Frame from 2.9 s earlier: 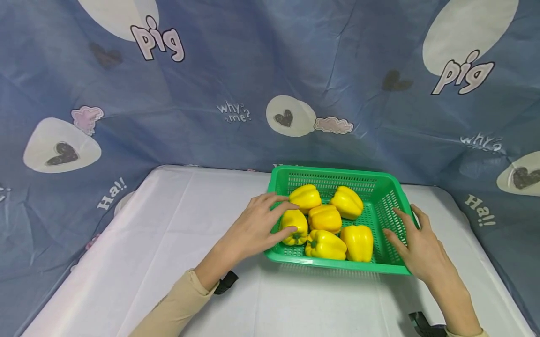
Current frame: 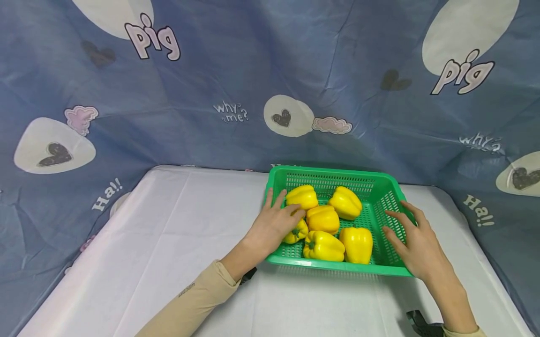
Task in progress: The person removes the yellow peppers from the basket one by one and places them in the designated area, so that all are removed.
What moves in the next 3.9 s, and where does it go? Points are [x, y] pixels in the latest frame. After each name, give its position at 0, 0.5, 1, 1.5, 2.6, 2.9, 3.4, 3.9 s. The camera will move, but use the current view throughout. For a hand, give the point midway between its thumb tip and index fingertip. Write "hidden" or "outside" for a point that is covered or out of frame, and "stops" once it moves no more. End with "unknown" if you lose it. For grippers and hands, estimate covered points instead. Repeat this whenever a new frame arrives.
yellow bell pepper: [294, 228] [298, 225] [299, 223] [299, 218] [244, 181] [240, 190] [241, 196] [242, 202]
left hand: [287, 216] [292, 226] [297, 221] [296, 219] [246, 176] [240, 182] [241, 188] [241, 191]

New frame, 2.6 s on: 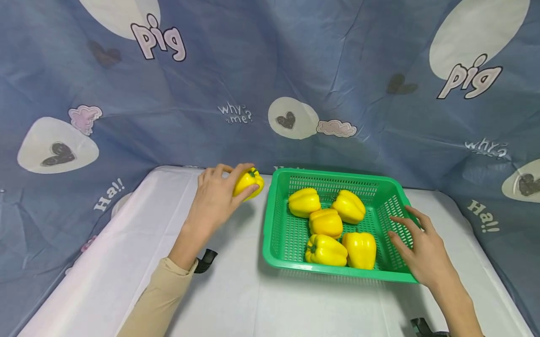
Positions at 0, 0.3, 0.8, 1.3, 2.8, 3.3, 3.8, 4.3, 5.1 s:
yellow bell pepper: [248, 183] [244, 192] [244, 198] [245, 204] [246, 202] [249, 199] [252, 197] [254, 198] [258, 195]
left hand: [250, 178] [243, 184] [244, 190] [244, 193] [242, 203] [248, 200] [252, 197] [250, 199] [253, 194]

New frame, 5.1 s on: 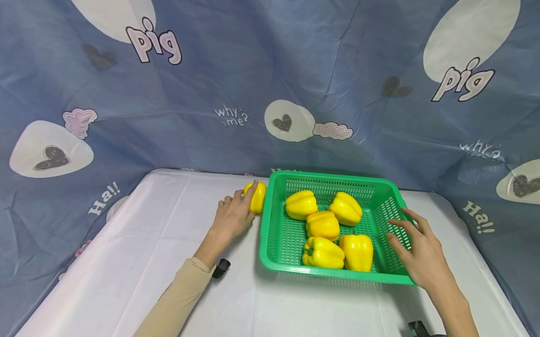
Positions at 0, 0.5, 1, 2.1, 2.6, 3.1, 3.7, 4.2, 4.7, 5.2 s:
left hand: [250, 196] [251, 195] [249, 195] [295, 217] [309, 233] [314, 245] [318, 250] [316, 253] [316, 254] [312, 248]

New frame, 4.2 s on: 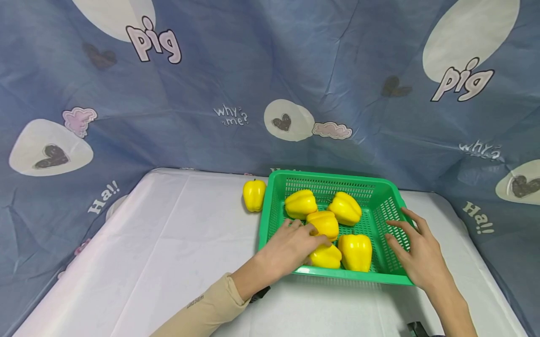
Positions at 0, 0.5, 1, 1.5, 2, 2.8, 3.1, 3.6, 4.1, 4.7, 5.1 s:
yellow bell pepper: [323, 255] [322, 255] [316, 250] [308, 245] [301, 236] [292, 223] [284, 216] [275, 208] [262, 199] [244, 195] [235, 205]
left hand: [315, 253] [315, 254] [311, 248] [305, 243] [300, 235] [293, 224] [289, 216] [275, 204] [265, 195] [248, 189] [238, 194]

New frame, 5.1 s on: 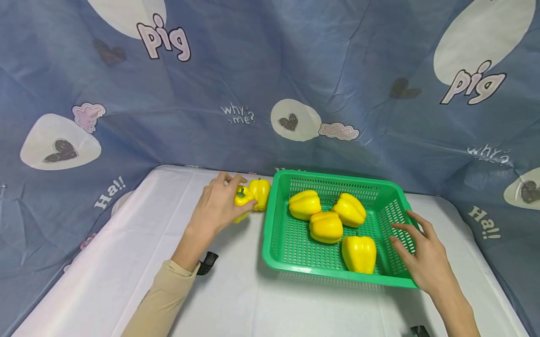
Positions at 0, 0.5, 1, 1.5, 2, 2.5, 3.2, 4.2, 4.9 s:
yellow bell pepper: [240, 203] [233, 211] [235, 210] [237, 207] [236, 207] [236, 205] [235, 198] stops
left hand: [243, 193] [234, 200] [236, 202] [239, 203] [229, 203] [232, 200] [234, 197] [235, 194] [241, 192]

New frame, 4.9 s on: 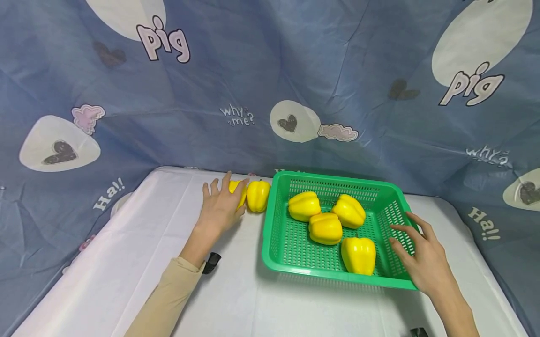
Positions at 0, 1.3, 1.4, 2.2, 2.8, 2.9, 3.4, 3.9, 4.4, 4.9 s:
left hand: [241, 193] [298, 208] [302, 213] [318, 233] [324, 236] [324, 236] [323, 234] [322, 235] [321, 242] [318, 236]

